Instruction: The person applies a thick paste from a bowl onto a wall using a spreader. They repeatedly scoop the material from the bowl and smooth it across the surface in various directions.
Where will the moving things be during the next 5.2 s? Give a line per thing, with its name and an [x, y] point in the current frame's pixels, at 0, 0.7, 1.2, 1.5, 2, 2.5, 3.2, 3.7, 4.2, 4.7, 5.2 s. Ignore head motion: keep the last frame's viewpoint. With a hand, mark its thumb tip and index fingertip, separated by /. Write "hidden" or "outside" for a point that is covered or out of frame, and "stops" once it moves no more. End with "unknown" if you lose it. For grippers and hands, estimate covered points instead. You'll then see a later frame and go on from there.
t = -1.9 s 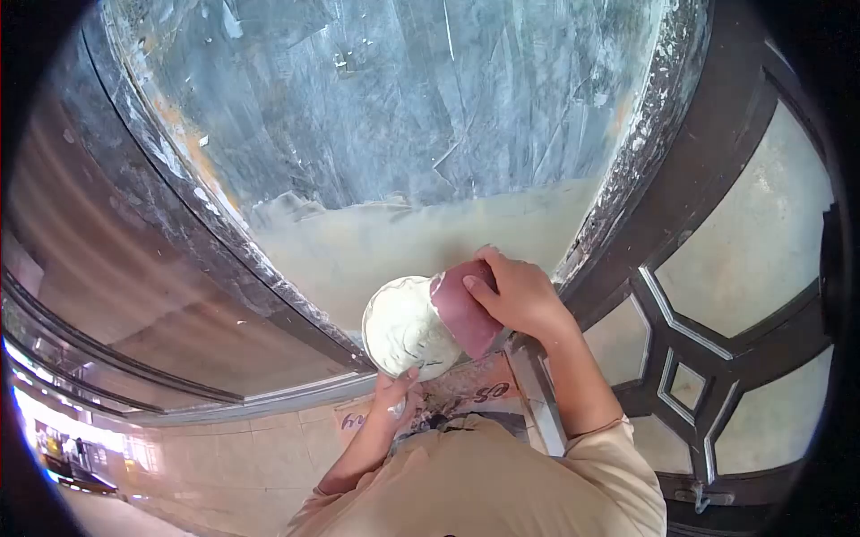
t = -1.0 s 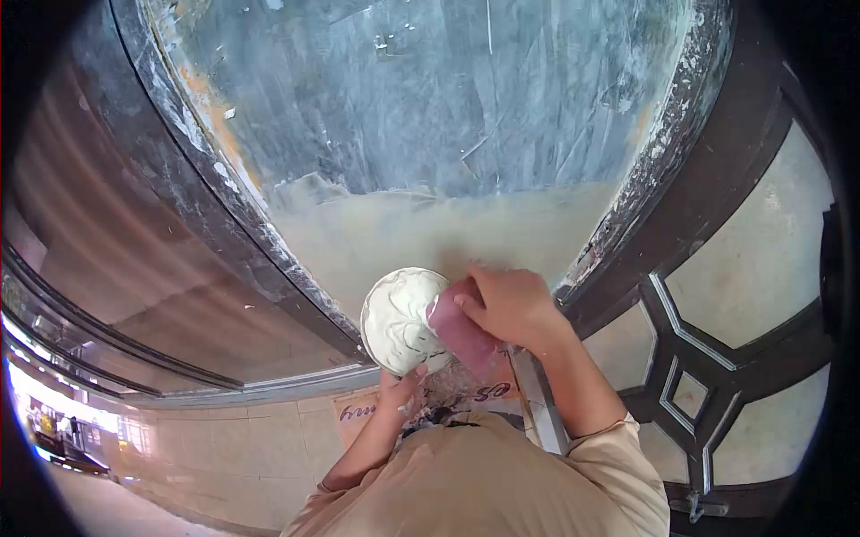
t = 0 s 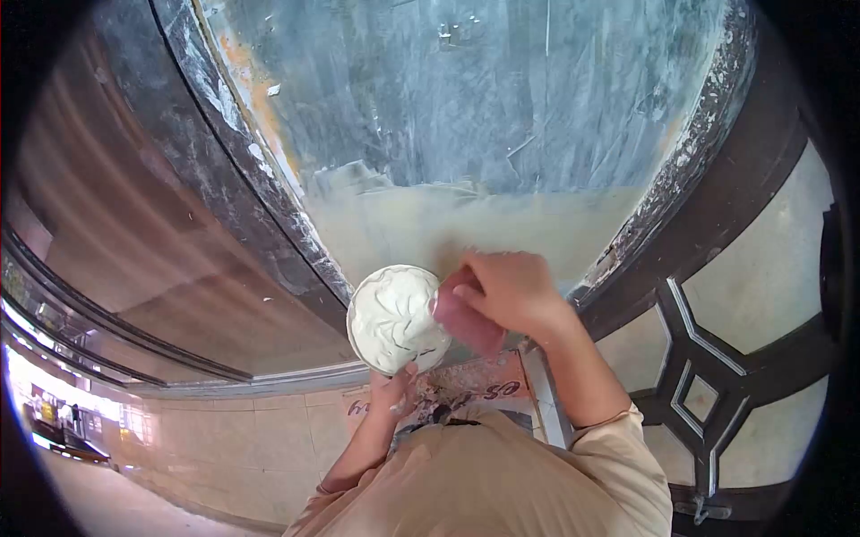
round bowl of white paste: [399, 321] [365, 320] [352, 326] [354, 329] [361, 335] [360, 338] [340, 345] [348, 347] [340, 351] [345, 358] [396, 343]
red plastic spreader: [468, 314] [474, 289] [448, 221] [443, 222] [454, 218] [460, 240] [430, 322] [369, 275] [393, 251] [525, 277] [543, 291]
left hand: [415, 363]/[392, 328] [375, 367]/[361, 329] [359, 374]/[346, 334] [356, 376]/[344, 338] [352, 377]/[349, 341] [349, 381]/[349, 343] [331, 385]/[334, 352] [335, 388]/[340, 354] [328, 390]/[329, 356] [333, 394]/[335, 360] [384, 382]/[386, 350]
right hand: [465, 294]/[472, 272] [492, 292]/[491, 288] [466, 243]/[455, 239] [467, 243]/[456, 240] [472, 239]/[459, 236] [474, 257]/[463, 256] [449, 328]/[444, 326] [395, 278]/[409, 268] [420, 246]/[427, 241] [548, 281]/[544, 276] [565, 288]/[561, 290]

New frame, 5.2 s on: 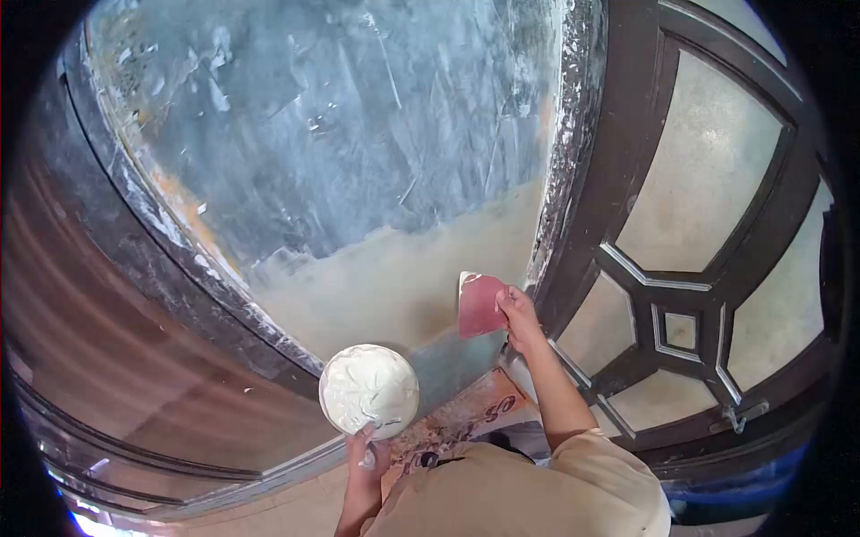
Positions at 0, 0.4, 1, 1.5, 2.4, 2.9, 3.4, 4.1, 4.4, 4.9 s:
round bowl of white paste: [368, 392] [409, 365] [448, 341] [473, 335] [431, 356] [392, 381] [365, 389] [398, 370] [431, 353] [438, 348]
red plastic spreader: [482, 303] [517, 248] [519, 241] [512, 275] [465, 265] [429, 277] [412, 330] [478, 322] [488, 327] [510, 286]
left hand: [368, 428]/[362, 402] [412, 398]/[395, 375] [453, 371]/[433, 356] [487, 362]/[454, 349] [447, 387]/[426, 370] [403, 411]/[385, 392] [375, 422]/[362, 400] [407, 401]/[389, 380] [439, 383]/[430, 364] [455, 378]/[432, 360]
right hand: [501, 292]/[498, 296] [533, 254]/[528, 254] [534, 238]/[525, 240] [525, 273]/[518, 277] [481, 269]/[475, 270] [451, 289]/[442, 293] [432, 334]/[426, 336] [490, 302]/[484, 310] [484, 302]/[480, 312] [510, 261]/[498, 259]

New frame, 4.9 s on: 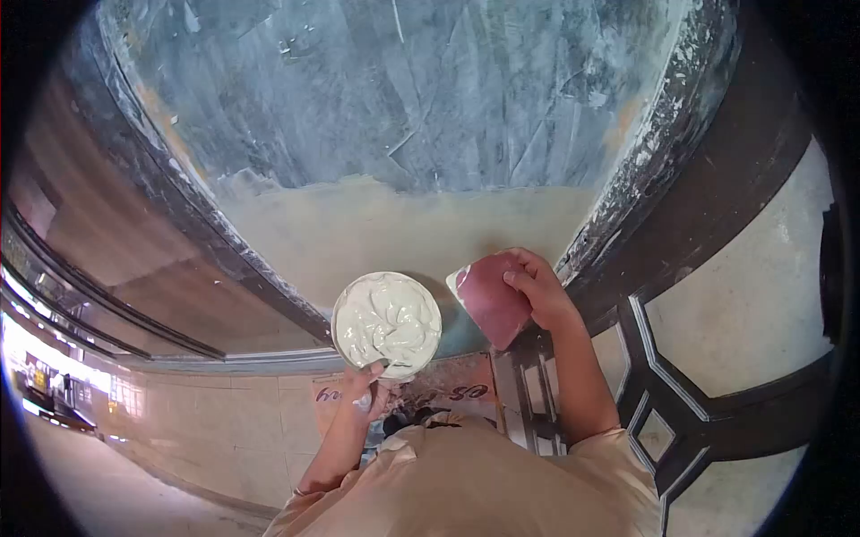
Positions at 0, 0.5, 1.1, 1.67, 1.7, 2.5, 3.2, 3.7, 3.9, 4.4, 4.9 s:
round bowl of white paste: [386, 325] [388, 339] [354, 328] [336, 326] [338, 328] [329, 327] [334, 325] [342, 324] [343, 325] [352, 324] [353, 322]
red plastic spreader: [493, 297] [413, 294] [391, 287] [402, 285] [406, 282] [407, 244] [377, 170] [374, 128] [372, 183] [386, 145] [398, 199]
left hand: [381, 365]/[379, 332] [381, 376]/[378, 343] [344, 368]/[341, 335] [323, 363]/[325, 325] [322, 363]/[324, 325] [313, 358]/[319, 328] [314, 359]/[320, 325] [324, 359]/[327, 327] [323, 358]/[327, 326] [334, 360]/[337, 331] [339, 355]/[339, 322]
right hand: [507, 269]/[496, 260] [414, 277]/[415, 262] [405, 283]/[414, 268] [417, 283]/[429, 267] [420, 279]/[433, 263] [433, 244]/[434, 240] [401, 170]/[396, 145] [399, 125]/[401, 98] [394, 188]/[387, 166] [414, 145]/[413, 118] [418, 201]/[418, 180]

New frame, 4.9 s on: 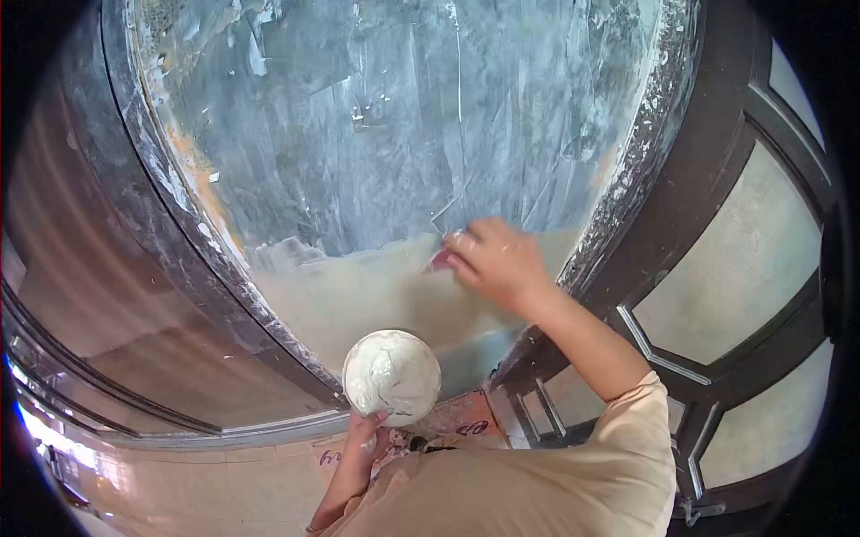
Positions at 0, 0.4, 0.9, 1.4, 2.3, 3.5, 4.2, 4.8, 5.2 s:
round bowl of white paste: [391, 379] [392, 380] [387, 381] [392, 380] [412, 375] [458, 367] [441, 362] [414, 368] [400, 369]
red plastic spreader: [442, 259] [426, 259] [474, 193] [457, 253] [477, 255] [512, 278] [497, 339] [437, 315] [460, 312]
left hand: [385, 412]/[374, 381] [387, 413]/[377, 383] [382, 414]/[373, 389] [388, 414]/[380, 382] [406, 404]/[397, 379] [459, 399]/[440, 371] [450, 395]/[428, 368] [420, 405]/[403, 375] [399, 409]/[388, 382]
right hand: [460, 259]/[459, 241] [443, 262]/[437, 246] [493, 186]/[498, 164] [485, 243]/[486, 225] [493, 255]/[496, 234] [530, 272]/[531, 263] [507, 328]/[494, 310] [453, 308]/[438, 287] [477, 305]/[470, 288]

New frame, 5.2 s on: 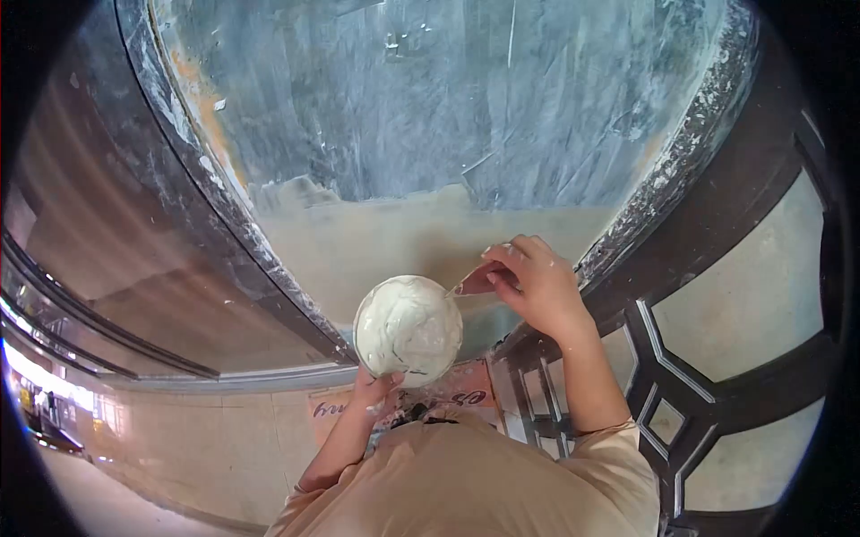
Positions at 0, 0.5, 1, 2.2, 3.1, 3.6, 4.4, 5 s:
round bowl of white paste: [407, 332] [402, 336] [394, 333] [395, 337] [402, 354] [425, 359] [437, 350] [478, 350]
red plastic spreader: [481, 279] [543, 179] [519, 202] [507, 226] [560, 246] [557, 246] [559, 294] [533, 305]
left hand: [401, 374]/[393, 344] [390, 374]/[384, 343] [382, 373]/[375, 339] [383, 375]/[374, 341] [389, 389]/[387, 357] [412, 394]/[411, 364] [424, 385]/[419, 352] [471, 382]/[460, 350]
right hand: [500, 275]/[496, 254] [559, 183]/[568, 164] [551, 197]/[564, 178] [526, 220]/[537, 207] [578, 252]/[578, 247] [578, 249]/[574, 248] [577, 301]/[574, 299] [545, 308]/[538, 309]

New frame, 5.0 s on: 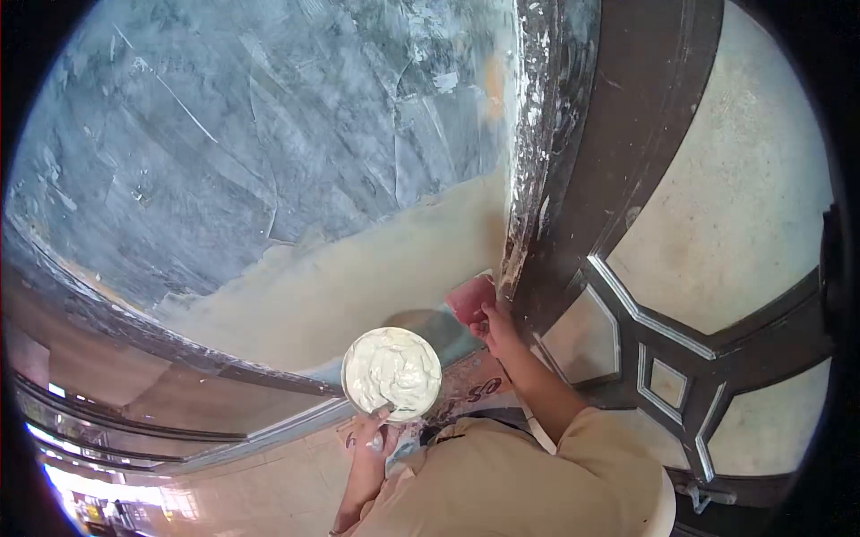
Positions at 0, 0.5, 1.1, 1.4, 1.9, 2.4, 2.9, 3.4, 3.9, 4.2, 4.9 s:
round bowl of white paste: [391, 375] [403, 375] [415, 372] [406, 375] [367, 368] [338, 367] [300, 371] [290, 369] [309, 372] [319, 383] [326, 389]
red plastic spreader: [472, 298] [468, 283] [477, 236] [475, 316] [456, 313] [382, 335] [330, 368] [302, 372] [294, 388] [292, 389] [364, 341]
left hand: [384, 410]/[379, 377] [397, 411]/[391, 384] [412, 409]/[401, 375] [397, 410]/[393, 378] [370, 405]/[357, 375] [352, 407]/[333, 377] [323, 411]/[301, 378] [314, 405]/[287, 381] [326, 414]/[317, 387] [335, 424]/[329, 398] [323, 429]/[319, 398]
right hand: [485, 297]/[481, 300] [479, 285]/[477, 283] [496, 236]/[489, 236] [484, 324]/[483, 325] [478, 298]/[475, 297] [408, 336]/[403, 325] [367, 393]/[341, 387] [336, 411]/[320, 404] [317, 410]/[293, 400] [312, 407]/[288, 398] [382, 348]/[381, 335]

